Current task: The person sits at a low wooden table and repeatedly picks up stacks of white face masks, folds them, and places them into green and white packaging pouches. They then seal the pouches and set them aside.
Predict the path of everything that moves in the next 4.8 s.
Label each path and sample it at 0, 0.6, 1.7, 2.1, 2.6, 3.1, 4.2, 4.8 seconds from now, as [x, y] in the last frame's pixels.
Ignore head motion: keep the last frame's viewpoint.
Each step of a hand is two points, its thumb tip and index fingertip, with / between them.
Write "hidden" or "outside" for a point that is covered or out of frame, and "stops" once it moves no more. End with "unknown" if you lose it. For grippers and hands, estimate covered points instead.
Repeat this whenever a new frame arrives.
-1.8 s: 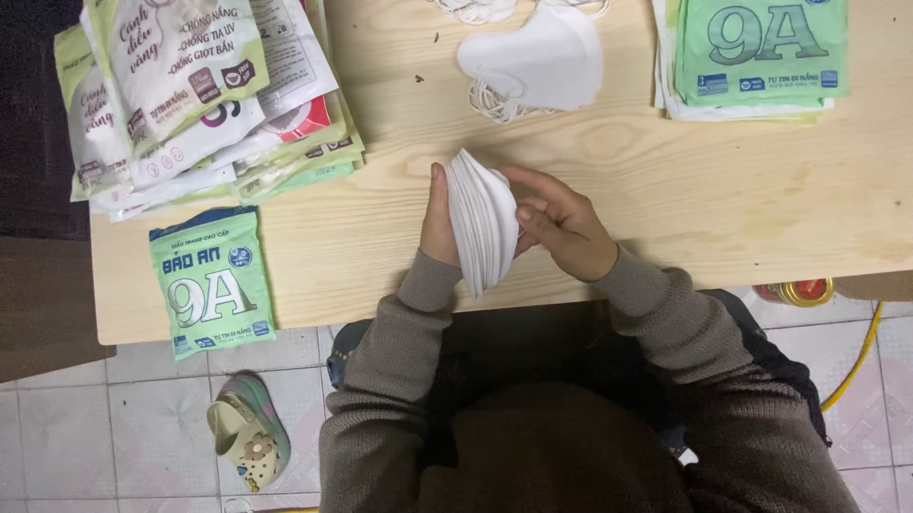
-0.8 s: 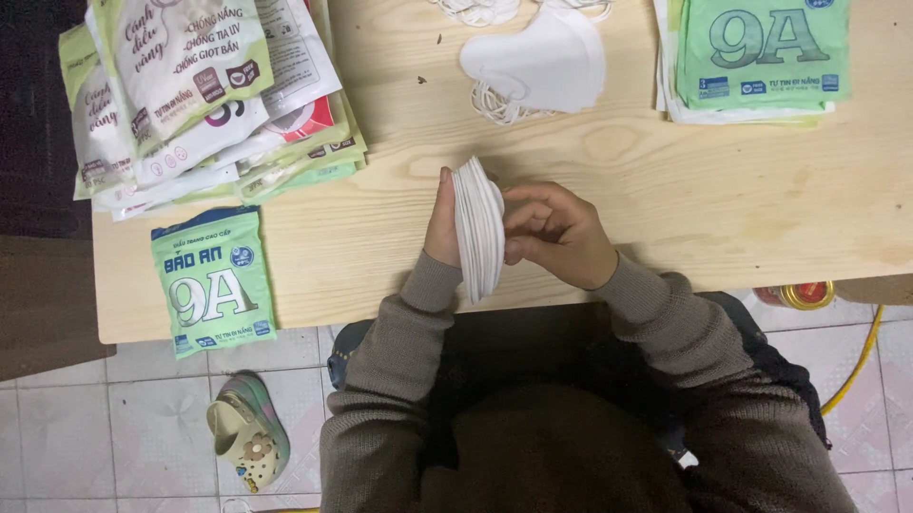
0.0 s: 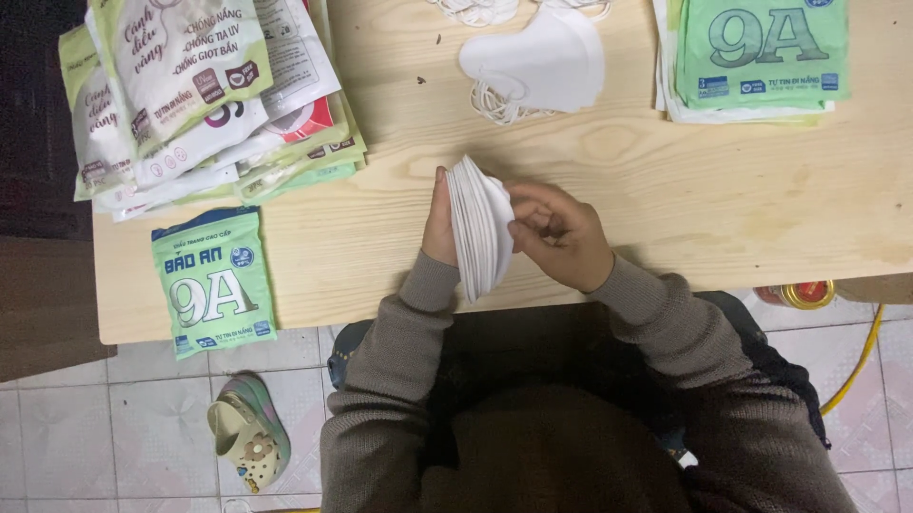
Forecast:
right hand: [509, 230]/[505, 194] [508, 234]/[502, 210] stops

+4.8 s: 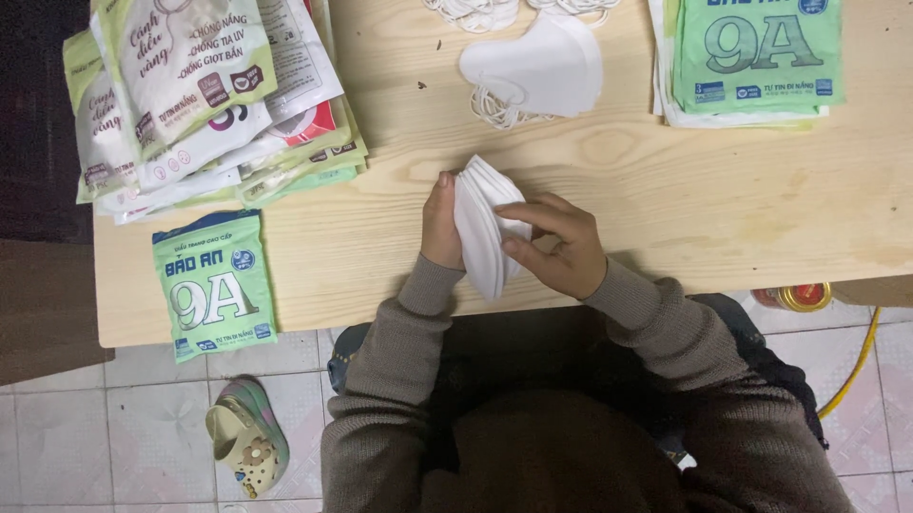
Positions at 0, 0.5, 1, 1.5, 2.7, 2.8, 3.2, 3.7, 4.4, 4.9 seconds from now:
stack of white face masks: [488, 225] [486, 225] [488, 225] [493, 216] [505, 171] [504, 173] [492, 177] [673, 133] outside outside
green Bao An 9A pouch: [759, 36] [759, 36] [759, 36] [759, 36] [759, 36] [759, 36] [759, 36] [759, 36] [751, 22] [744, 23]
right hand: [502, 241]/[498, 210] [512, 228]/[495, 210] [513, 231]/[499, 204] [505, 231]/[516, 172] [524, 206]/[532, 153] [526, 204]/[531, 157] [533, 195]/[543, 133] [709, 151]/[715, 129] outside outside

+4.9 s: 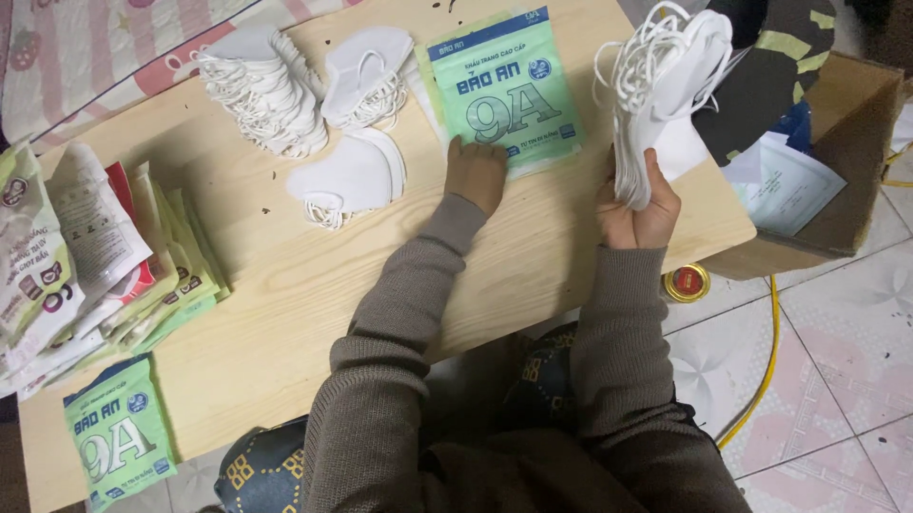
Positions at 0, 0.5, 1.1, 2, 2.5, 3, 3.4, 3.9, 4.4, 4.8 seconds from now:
stack of white face masks: [662, 100] [656, 98] [591, 115] [422, 359] [478, 241] [481, 245] [458, 296] [423, 313] [429, 309] [424, 319]
green Bao An 9A pouch: [505, 97] [510, 110] [369, 260] [369, 260] [356, 260] [345, 281] [329, 281] [331, 281] [335, 280] [337, 286]
left hand: [500, 170]/[498, 156] [482, 162]/[485, 146] [273, 303]/[276, 288] [393, 349]/[383, 331] [407, 229]/[351, 201] [391, 270]/[364, 229] [357, 295]/[349, 269] [355, 302]/[331, 274] [366, 308]/[363, 295] [365, 312]/[367, 299]
right hand: [649, 158]/[640, 133] [642, 152]/[633, 128] [590, 164]/[595, 123] [440, 346]/[420, 327] [496, 265]/[509, 235] [498, 264]/[509, 234] [488, 298]/[486, 269] [442, 309]/[441, 285] [443, 303]/[441, 279] [430, 310]/[430, 290]

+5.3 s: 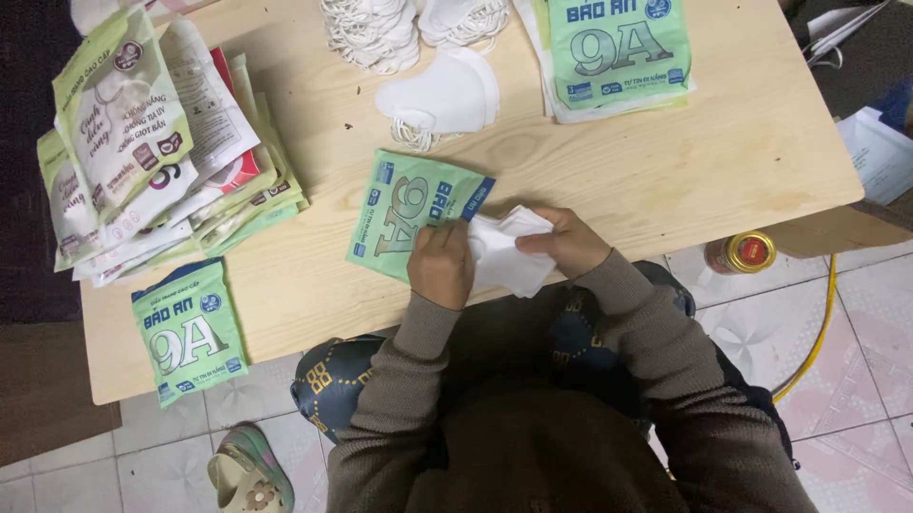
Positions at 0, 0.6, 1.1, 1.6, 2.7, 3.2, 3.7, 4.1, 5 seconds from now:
stack of white face masks: [508, 251] [500, 244] [488, 245] hidden hidden hidden hidden hidden hidden
green Bao An 9A pouch: [417, 217] [419, 222] [424, 222] [441, 220] [434, 219] [460, 278] [462, 268] [466, 257] [379, 281]
left hand: [459, 231]/[464, 221] [473, 233]/[478, 223] [468, 235]/[472, 228] [492, 245]/[495, 237] [400, 286]/[416, 263] [400, 259]/[360, 217] [395, 262]/[356, 225] [404, 258]/[377, 222] [389, 361]/[328, 340]
right hand: [512, 244]/[508, 218] [486, 236]/[488, 207] [482, 263]/[479, 214] [491, 236]/[485, 241] [524, 185]/[513, 174] [480, 237]/[487, 185] [483, 228]/[494, 177] [495, 213]/[509, 167] [396, 233]/[399, 211]

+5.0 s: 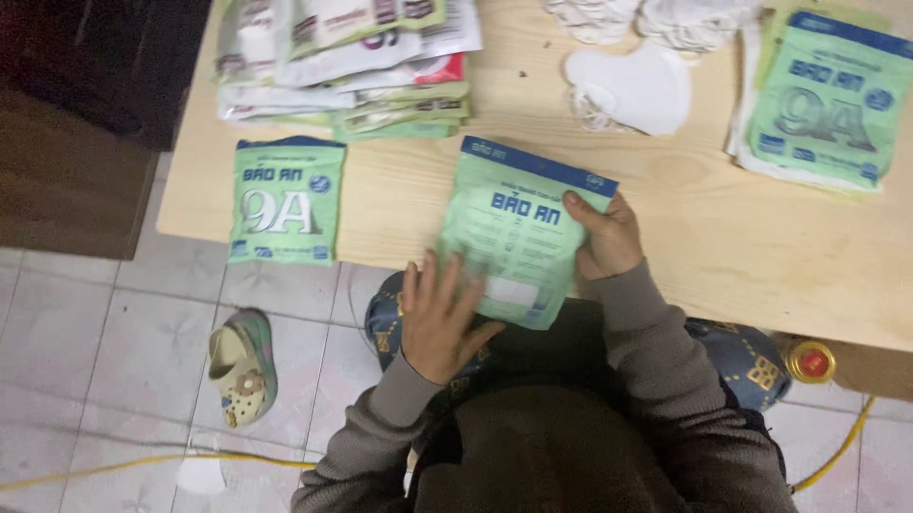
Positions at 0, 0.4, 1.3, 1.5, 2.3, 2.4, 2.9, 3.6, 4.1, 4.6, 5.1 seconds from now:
green Bao An 9A pouch: [519, 232] [370, 239] [281, 197] stops
white face mask: hidden hidden hidden hidden [622, 85] [624, 83] [617, 80] [574, 166] [556, 194] [543, 175] [534, 175]
small pile of white face masks: [632, 90] [632, 90] [632, 90] [632, 90] [632, 90] [632, 90] [632, 90] [632, 90] [632, 90] [618, 88] [638, 162]
left hand: [499, 311]/[471, 266] [370, 291]/[387, 269] [283, 253]/[287, 205] [277, 259]/[283, 212] [527, 180]/[534, 153] [535, 165]/[543, 145] [533, 164]/[541, 145] [519, 149]/[520, 126] [539, 172]/[550, 164] [518, 157]/[527, 142] [502, 145]/[516, 137]
right hand: [567, 194]/[577, 175] [395, 193]/[399, 178] [417, 220]/[414, 212] [424, 221]/[421, 212] [661, 111]/[670, 102] [658, 96]/[677, 84] [636, 99]/[671, 73] [612, 148]/[611, 147] [603, 139]/[602, 130] [639, 95]/[689, 76] [654, 162]/[684, 126]

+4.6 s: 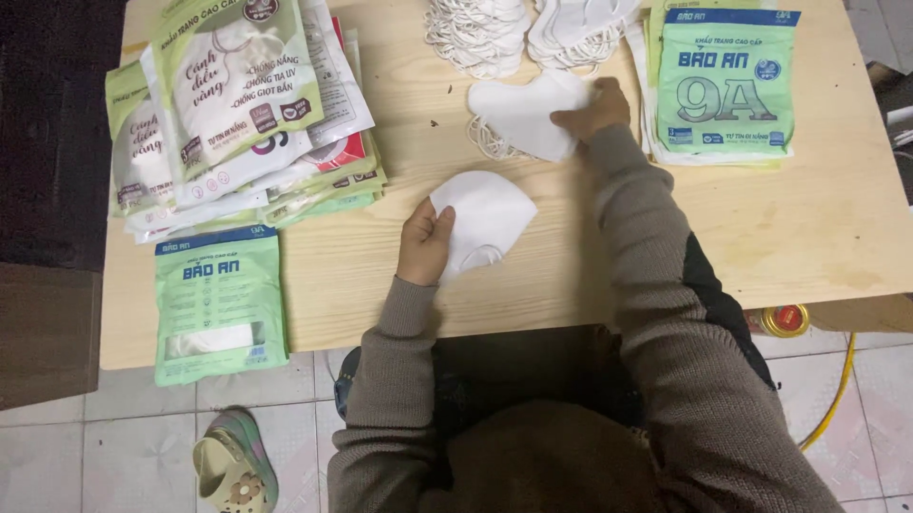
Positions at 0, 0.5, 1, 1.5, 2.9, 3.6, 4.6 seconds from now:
white face mask: [479, 219] [472, 219] [496, 224] [468, 180] [494, 229] [496, 229] [510, 242]
small pile of white face masks: [531, 115] [566, 186] [568, 186] [590, 185] stops
white face mask: hidden hidden hidden [567, 182] [501, 226] [503, 227] hidden
white face mask: hidden hidden hidden hidden [566, 181] [583, 168] [537, 253]
left hand: [450, 209]/[455, 191] [431, 201]/[444, 189] [467, 207]/[476, 196] [452, 193]/[458, 178] [462, 216]/[469, 207] [462, 216]/[470, 207] [504, 227]/[513, 214]
right hand: [552, 118]/[594, 89] [582, 180]/[601, 140] [575, 180]/[592, 151] [599, 159]/[606, 147] [581, 185]/[602, 148] [617, 145]/[625, 136] [536, 225]/[534, 208]

